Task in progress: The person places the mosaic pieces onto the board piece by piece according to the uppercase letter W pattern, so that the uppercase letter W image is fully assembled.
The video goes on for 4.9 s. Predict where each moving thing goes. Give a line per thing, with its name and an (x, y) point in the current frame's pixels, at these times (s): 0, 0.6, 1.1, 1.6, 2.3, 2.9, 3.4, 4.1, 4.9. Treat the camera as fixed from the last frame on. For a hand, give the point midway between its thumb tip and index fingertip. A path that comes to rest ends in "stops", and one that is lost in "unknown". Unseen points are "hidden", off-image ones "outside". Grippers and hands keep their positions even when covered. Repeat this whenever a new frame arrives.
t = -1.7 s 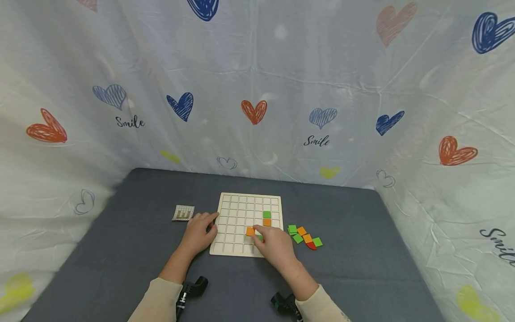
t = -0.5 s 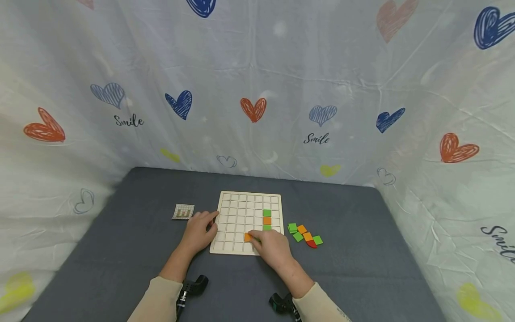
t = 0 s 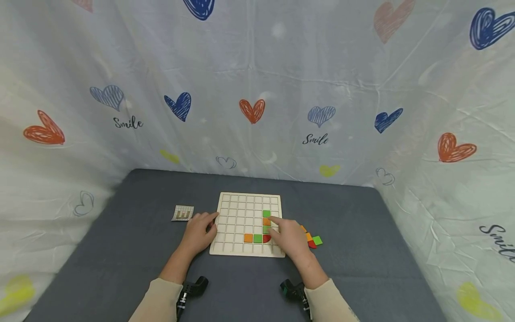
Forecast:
green square tile: (292, 227) (292, 227) (292, 227) (280, 217) (250, 224) (248, 228) stops
right hand: (265, 224) (288, 225) (292, 228) (281, 220) (249, 226) (247, 229) (247, 228) (268, 216) (299, 227)

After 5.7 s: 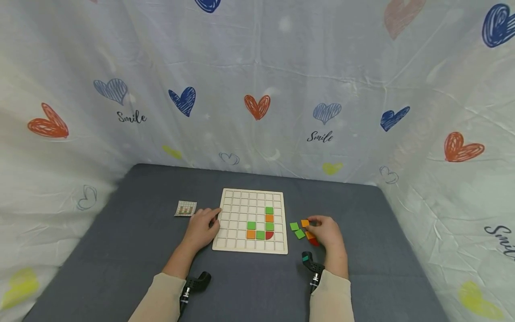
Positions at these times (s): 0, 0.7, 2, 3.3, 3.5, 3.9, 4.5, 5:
orange square tile: (305, 223) (304, 214) (254, 211) (251, 217) stops
right hand: (306, 224) (306, 217) (255, 212) (252, 217) (252, 217) (257, 213) (284, 211) (292, 225)

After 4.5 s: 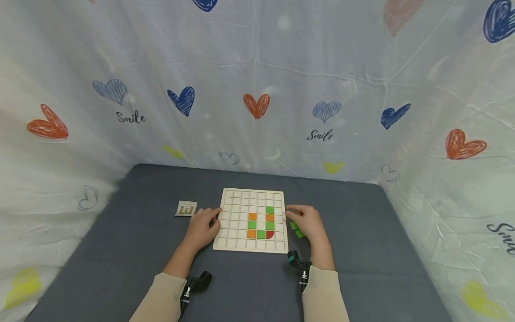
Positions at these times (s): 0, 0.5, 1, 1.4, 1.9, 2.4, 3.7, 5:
green square tile: (294, 225) (295, 225) (295, 223) (295, 221) (294, 218) (294, 218) (270, 209) (241, 233)
right hand: (285, 210) (293, 225) (296, 223) (296, 222) (297, 219) (297, 217) (272, 211) (242, 233)

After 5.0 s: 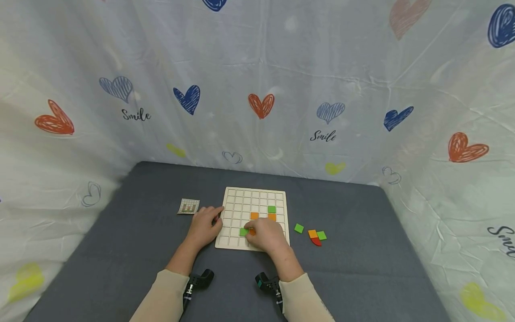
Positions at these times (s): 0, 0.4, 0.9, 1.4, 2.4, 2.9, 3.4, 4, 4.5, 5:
red quarter-circle tile: (316, 241) (316, 241) hidden hidden (310, 243) (294, 228) (262, 222) (238, 226) (235, 229) (235, 230)
right hand: (244, 232) (245, 230) (285, 216) (316, 239) (312, 246) (294, 231) (261, 225) (238, 229) (235, 232) (234, 230)

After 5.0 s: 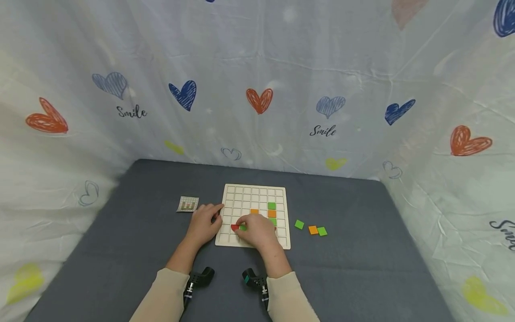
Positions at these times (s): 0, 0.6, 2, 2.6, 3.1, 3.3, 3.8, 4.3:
green square tile: (299, 224) (299, 224) (295, 216) (249, 214) (234, 219) stops
right hand: (233, 228) (256, 216) (295, 218) (248, 215) (233, 219) (233, 219) (234, 220) (264, 217)

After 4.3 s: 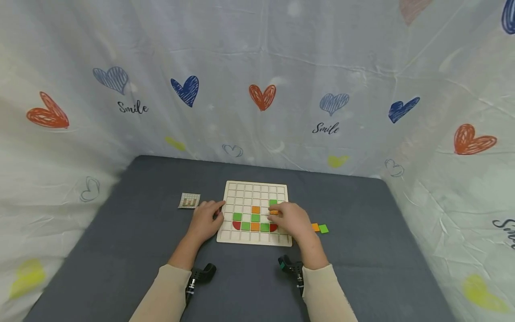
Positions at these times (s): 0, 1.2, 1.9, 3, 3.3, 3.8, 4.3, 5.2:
orange square tile: (315, 227) (315, 226) (283, 206) (238, 208) stops
right hand: (266, 214) (315, 229) (283, 208) (236, 210) (237, 207) (258, 209) (303, 220) (326, 232)

